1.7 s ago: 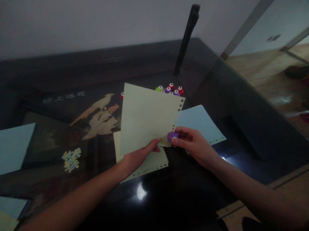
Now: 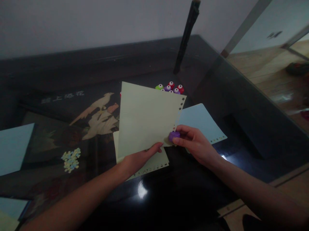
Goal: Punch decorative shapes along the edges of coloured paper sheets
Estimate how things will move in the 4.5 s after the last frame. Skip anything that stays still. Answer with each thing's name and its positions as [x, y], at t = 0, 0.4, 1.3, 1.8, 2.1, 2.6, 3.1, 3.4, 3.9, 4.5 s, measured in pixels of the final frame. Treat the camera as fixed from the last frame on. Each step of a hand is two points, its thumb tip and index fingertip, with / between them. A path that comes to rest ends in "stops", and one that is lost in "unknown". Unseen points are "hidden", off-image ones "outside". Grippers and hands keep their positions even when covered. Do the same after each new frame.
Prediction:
pale green punched paper sheet: [149, 121] [149, 119] [141, 112] [139, 108] [146, 112] [144, 112] [139, 107] [136, 108] [126, 107] [125, 107]
purple craft punch: [174, 136] [173, 136] [178, 130] [184, 128] [183, 129] [184, 127] [186, 123] [189, 120] [188, 107] [162, 108]
left hand: [161, 143]/[158, 154] [159, 140]/[158, 154] [152, 133]/[154, 146] [148, 130]/[161, 139] [151, 133]/[165, 146] [150, 131]/[164, 139] [151, 129]/[161, 136] [151, 129]/[158, 134] [145, 127]/[151, 133] [145, 126]/[148, 130]
right hand: [171, 140]/[171, 133] [171, 142]/[170, 133] [181, 126]/[174, 129] [187, 120]/[177, 132] [187, 121]/[173, 132] [188, 120]/[178, 131] [189, 119]/[181, 115] [187, 123]/[183, 113] [186, 111]/[185, 105] [160, 111]/[160, 106]

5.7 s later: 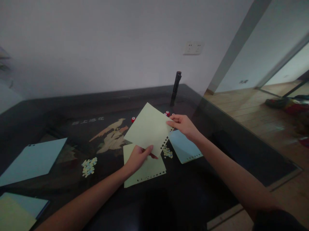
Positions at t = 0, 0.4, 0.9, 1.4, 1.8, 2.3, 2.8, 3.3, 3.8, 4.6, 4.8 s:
pale green punched paper sheet: [150, 130] [166, 132] [195, 136] [191, 140] [189, 140] [189, 141] [188, 141] [189, 141] [188, 143] [175, 145] [175, 145]
pale green punched paper sheet: [146, 167] [146, 167] [146, 167] [146, 167] [146, 167] [146, 167] [146, 167] [146, 167] [146, 167] [143, 159] [143, 159]
left hand: [155, 146]/[155, 149] [150, 138]/[149, 133] [173, 131]/[174, 125] [168, 136]/[171, 131] [166, 136]/[169, 132] [170, 137]/[170, 133] [170, 137]/[170, 134] [170, 137]/[170, 133] [168, 135]/[168, 132] [132, 155]/[129, 143] [132, 157]/[129, 144]
right hand: [166, 122]/[166, 123] [180, 134]/[181, 132] [208, 140]/[208, 133] [204, 144]/[202, 137] [202, 145]/[200, 139] [202, 144]/[200, 138] [203, 145]/[200, 140] [203, 146]/[200, 140] [204, 144]/[202, 139] [152, 148]/[149, 139] [152, 151]/[148, 139]

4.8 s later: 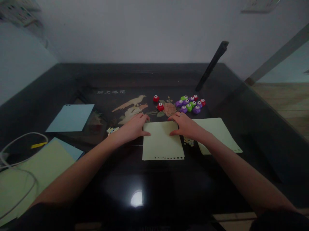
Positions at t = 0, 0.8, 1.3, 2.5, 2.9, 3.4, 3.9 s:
pale green punched paper sheet: [162, 140] [163, 129] [167, 118] [202, 121] [206, 118] [209, 116] [225, 108]
red craft punch: [160, 107] [160, 107] hidden [160, 107] [160, 108] [172, 108] [185, 118]
left hand: [150, 135]/[149, 122] [148, 118]/[146, 116] [151, 115]/[152, 117] [161, 110]/[159, 105] [163, 110]/[160, 107] [173, 113]/[175, 106] [188, 119]/[189, 118]
right hand: [170, 134]/[168, 121] [174, 118]/[173, 115] [175, 120]/[175, 121] [205, 129]/[204, 129] [208, 129]/[211, 133] [210, 128]/[215, 133] [221, 122]/[224, 123]

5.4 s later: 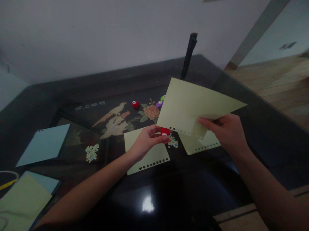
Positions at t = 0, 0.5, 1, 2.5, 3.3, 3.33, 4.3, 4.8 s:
pale green punched paper sheet: [196, 108] [190, 116] [190, 119] stops
right hand: [198, 120]/[200, 119] [195, 124]/[197, 125] [194, 125]/[195, 126] [193, 126]/[192, 118] stops

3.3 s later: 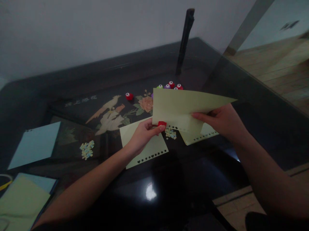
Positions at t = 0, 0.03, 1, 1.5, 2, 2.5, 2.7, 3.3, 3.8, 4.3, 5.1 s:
pale green punched paper sheet: [186, 110] [186, 110] [187, 110] [187, 110] [186, 110] [189, 109] [190, 111] [191, 112] [191, 111] [191, 109] [196, 95]
red craft punch: [162, 125] [162, 125] [162, 125] [162, 125] [161, 125] [163, 127] [164, 127] [164, 128] [164, 130] [164, 130] [167, 130]
left hand: [166, 127]/[165, 124] [166, 127]/[165, 124] [166, 127]/[165, 125] [166, 127]/[164, 125] [166, 126]/[165, 125] [167, 127]/[166, 127] [168, 128]/[167, 126] [168, 129]/[167, 127] [169, 130]/[167, 129] [169, 131]/[167, 129] [172, 136]/[171, 123]
right hand: [191, 115]/[190, 106] [191, 115]/[190, 106] [191, 115]/[190, 107] [191, 115]/[191, 107] [191, 115]/[191, 107] [193, 117]/[192, 109] [194, 119]/[193, 112] [195, 121]/[193, 116] [196, 124]/[191, 118] [195, 123]/[193, 118] [199, 108]/[198, 107]

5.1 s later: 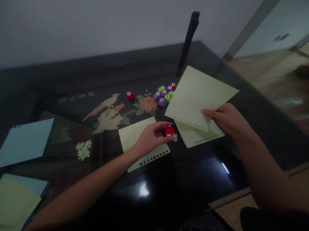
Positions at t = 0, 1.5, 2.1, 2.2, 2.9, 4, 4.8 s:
pale green punched paper sheet: [199, 98] [225, 83] [222, 88] [221, 90] [204, 116] [198, 123] [196, 125]
red craft punch: [169, 132] [160, 120] [155, 103] [155, 103] [156, 97] stops
left hand: [174, 138]/[173, 125] [163, 122]/[164, 115] [158, 105]/[160, 99] [157, 104]/[159, 99] [162, 94]/[163, 92] [172, 111]/[174, 109] [172, 112]/[174, 111]
right hand: [201, 111]/[200, 110] [227, 98]/[226, 96] [226, 97]/[228, 92] [226, 98]/[227, 93] [215, 112]/[213, 109] [206, 119]/[206, 111] [207, 119]/[207, 112]

